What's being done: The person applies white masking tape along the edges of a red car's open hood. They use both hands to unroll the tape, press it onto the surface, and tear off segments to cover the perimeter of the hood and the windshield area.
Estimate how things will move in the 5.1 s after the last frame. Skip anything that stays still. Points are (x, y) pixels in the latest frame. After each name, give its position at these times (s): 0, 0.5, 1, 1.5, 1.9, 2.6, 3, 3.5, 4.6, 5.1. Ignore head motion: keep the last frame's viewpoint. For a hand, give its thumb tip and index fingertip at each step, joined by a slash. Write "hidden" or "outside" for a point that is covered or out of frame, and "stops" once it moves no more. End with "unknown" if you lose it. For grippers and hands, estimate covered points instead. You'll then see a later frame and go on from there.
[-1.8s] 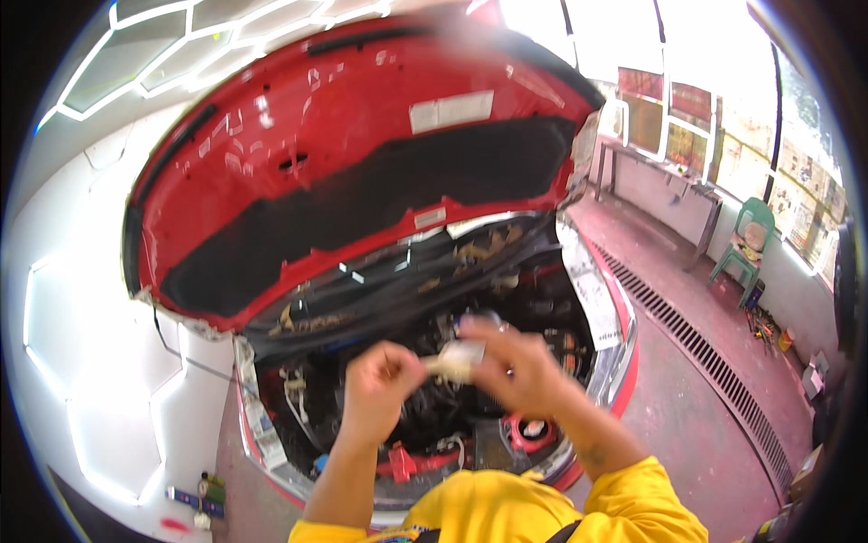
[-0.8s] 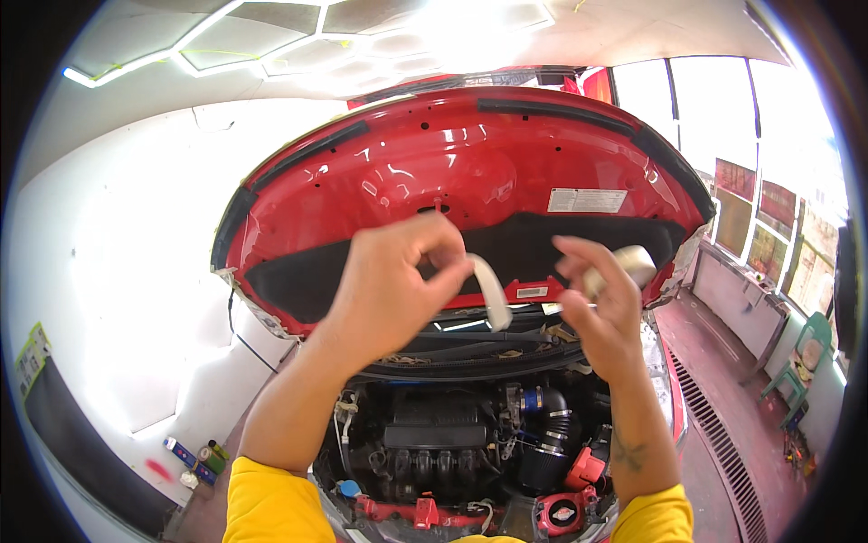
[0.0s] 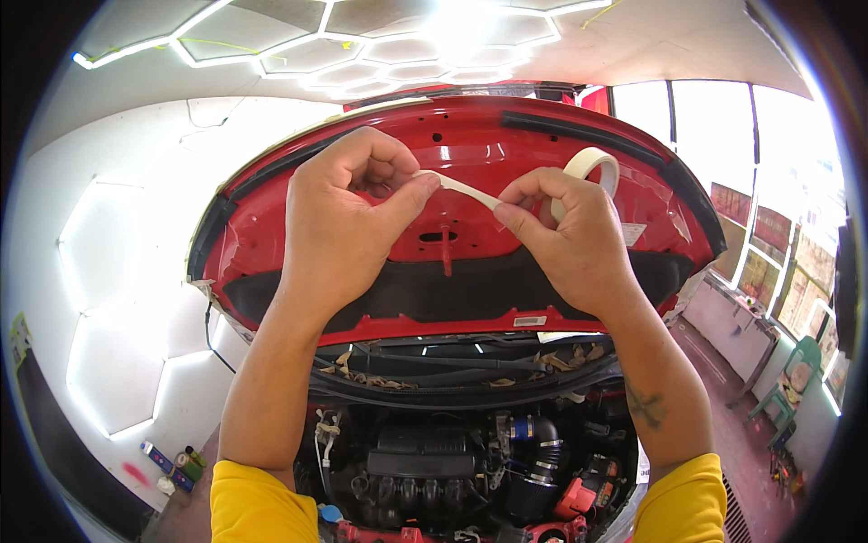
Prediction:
roll of masking tape: (586, 183) (591, 84) (590, 90) (590, 88) (590, 88) (741, 206) (669, 408) (584, 475) (573, 460) (560, 470)
strip of masking tape: (465, 189) (453, 104) (455, 98) (456, 99) (457, 99) (475, 100) (482, 96) (482, 96) hidden hidden
left hand: (429, 179)/(409, 173) (423, 115)/(410, 115) (427, 109)/(416, 115) (426, 107)/(415, 113) (414, 103)/(384, 74) (468, 93)/(474, 51) (415, 102)/(413, 54) (404, 107)/(397, 101) (553, 495)/(564, 456) (544, 502)/(540, 470)
right hand: (501, 209)/(507, 204) (495, 105)/(512, 101) (493, 100)/(511, 99) (495, 98)/(511, 96) (496, 98)/(509, 93) (675, 157)/(696, 135) (620, 400)/(643, 374) (572, 479)/(596, 445) (555, 493)/(552, 473) (545, 504)/(539, 483)

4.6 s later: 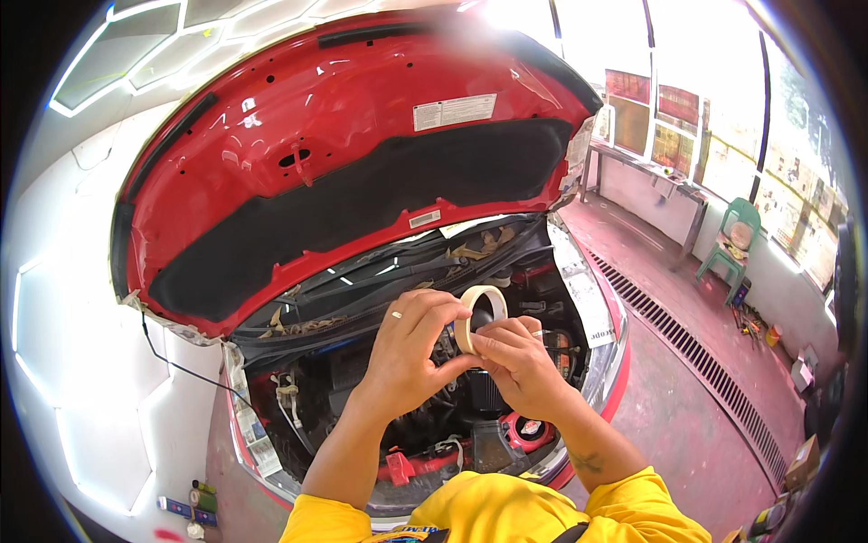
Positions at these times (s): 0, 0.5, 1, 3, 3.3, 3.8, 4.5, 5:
roll of masking tape: (481, 319) (478, 335) (479, 349) (439, 57) (461, 9) outside stops
strip of masking tape: hidden hidden hidden (349, 61) (339, 35) (335, 24) stops
left hand: (477, 360)/(464, 313) (476, 373)/(453, 338) (453, 357)/(449, 345) (319, 54)/(306, 60) (304, 45)/(297, 46) (305, 40)/(295, 40) stops
right hand: (482, 360)/(467, 338) (480, 375)/(463, 354) (483, 389)/(464, 366) (352, 91)/(375, 92) (372, 31)/(383, 33) (365, 24)/(378, 23) (365, 21)/(380, 20) (365, 19)/(393, 21)

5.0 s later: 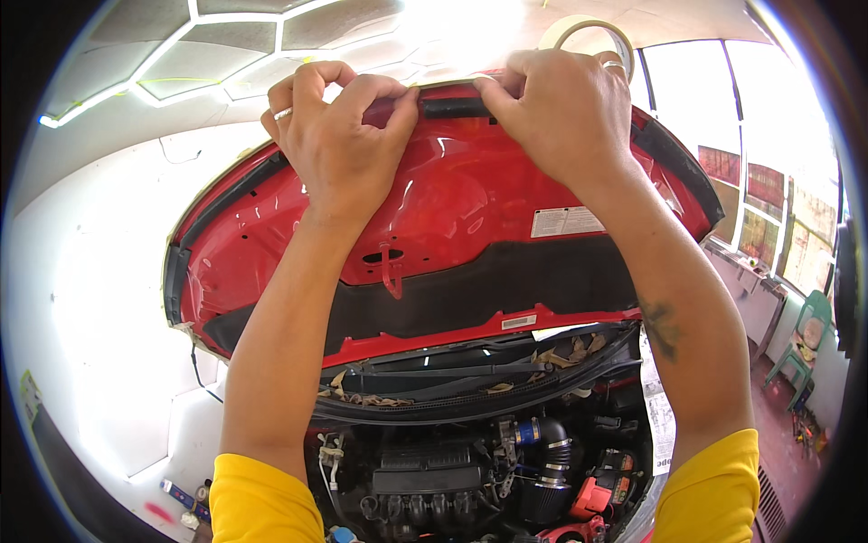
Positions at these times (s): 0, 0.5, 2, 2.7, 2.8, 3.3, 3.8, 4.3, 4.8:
roll of masking tape: (590, 56) (677, 82) (641, 510) (698, 184) (691, 189) (683, 201) (680, 177) (688, 237) (678, 239)
black rubber hood seal: (651, 138) (651, 138) (651, 138) (651, 138) (651, 138) (675, 141) (670, 135) (689, 174) (683, 179)
left hand: (407, 97)/(397, 95) (395, 98)/(375, 90) (617, 119)/(623, 108) (625, 113)/(605, 107) (625, 118)/(604, 114) (614, 118)/(597, 114) (619, 119)/(601, 111) (622, 123)/(610, 91) (657, 154)/(651, 123)
right hand: (485, 83)/(519, 92) (561, 86)/(596, 59) (588, 531)/(604, 504) (643, 183)/(667, 130) (638, 187)/(658, 134) (632, 185)/(651, 147) (630, 148)/(640, 138) (651, 213)/(658, 176) (639, 216)/(655, 173)

